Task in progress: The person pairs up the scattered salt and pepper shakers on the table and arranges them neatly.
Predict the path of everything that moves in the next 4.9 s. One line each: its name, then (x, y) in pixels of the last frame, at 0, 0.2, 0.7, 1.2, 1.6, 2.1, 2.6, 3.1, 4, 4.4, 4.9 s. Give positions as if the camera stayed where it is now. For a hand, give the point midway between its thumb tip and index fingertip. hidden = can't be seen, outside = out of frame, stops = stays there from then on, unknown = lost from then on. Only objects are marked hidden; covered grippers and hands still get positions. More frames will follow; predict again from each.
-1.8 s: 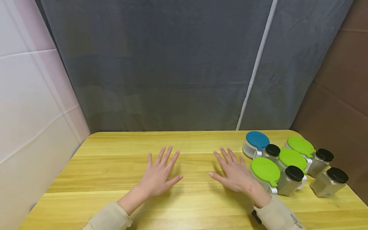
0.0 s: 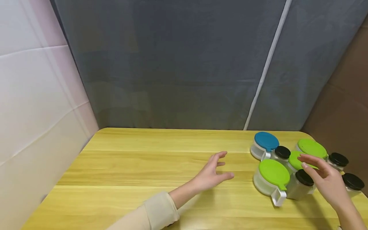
green-lidded seasoning pot: (272, 178) (272, 178) (272, 178) (272, 178) (272, 178) (272, 177) (273, 177) (274, 177) (270, 177) (259, 176) (248, 173)
left hand: (222, 162) (229, 165) (240, 172) (246, 177) (253, 179) (258, 174) (261, 172) (263, 172) (258, 172) (249, 172) (237, 169)
right hand: (290, 159) (292, 165) (292, 170) (287, 178) (287, 184) (285, 182) (286, 182) (286, 182) (285, 182) (286, 181) (287, 176)

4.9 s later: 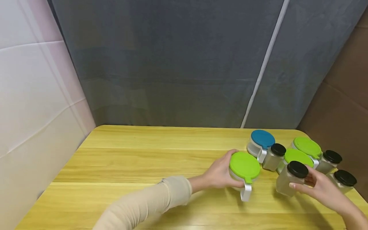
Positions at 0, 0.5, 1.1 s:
green-lidded seasoning pot: (244, 170) (234, 165) (209, 153)
black-capped glass shaker: (292, 178) (291, 171) (282, 157)
left hand: (233, 166) (223, 160) (198, 149)
right hand: (282, 173) (280, 165) (272, 154)

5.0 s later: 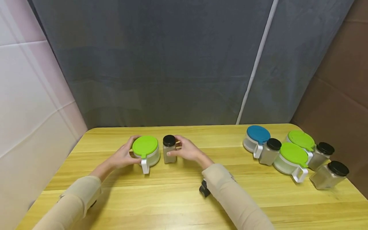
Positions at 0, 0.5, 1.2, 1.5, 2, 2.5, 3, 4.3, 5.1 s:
left hand: (135, 147) (135, 145) (136, 144) (136, 143) (136, 142) (133, 142) (130, 131) (175, 141) (197, 152)
right hand: (161, 146) (160, 144) (159, 142) (159, 141) (158, 140) (161, 139) (172, 137) (214, 145) (235, 148)

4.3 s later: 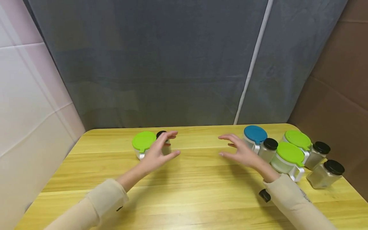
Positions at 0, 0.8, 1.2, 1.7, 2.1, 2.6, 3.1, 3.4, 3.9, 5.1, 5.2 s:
left hand: (171, 142) (194, 153) (198, 154) (206, 153) (220, 157) (237, 161) (260, 164) (270, 164) (274, 161) (273, 157) (273, 156)
right hand: (211, 145) (232, 148) (240, 147) (258, 138) (281, 134) (314, 139) (332, 150) (333, 155) (330, 162) (321, 165) (320, 166)

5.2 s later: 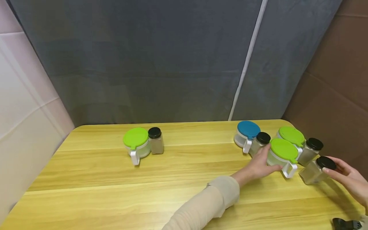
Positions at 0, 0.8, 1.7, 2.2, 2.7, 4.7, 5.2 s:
green-lidded seasoning pot: (282, 155) (285, 156) (289, 157) (290, 157) (290, 157) (290, 168) (280, 171)
black-capped glass shaker: (318, 171) (318, 171) (318, 170) (319, 170) (319, 170) (328, 173) (328, 173)
left hand: (266, 153) (266, 154) (274, 152) (276, 153) (278, 153) (275, 162) (266, 164)

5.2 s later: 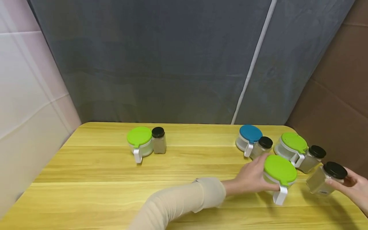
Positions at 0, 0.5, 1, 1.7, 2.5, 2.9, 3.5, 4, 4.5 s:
green-lidded seasoning pot: (279, 175) (265, 174) (249, 172) (227, 168) (211, 166) (208, 164) (202, 160) (201, 157) (200, 152)
black-capped glass shaker: (327, 178) (323, 177) (319, 175) (295, 173) (272, 174) (262, 174) (251, 172) (243, 169) (232, 164)
left hand: (266, 168) (252, 168) (236, 165) (214, 162) (199, 160) (195, 158) (190, 155) (189, 151) (188, 147)
right hand: (316, 172) (313, 170) (309, 167) (284, 165) (262, 168) (253, 168) (242, 165) (233, 162) (223, 158)

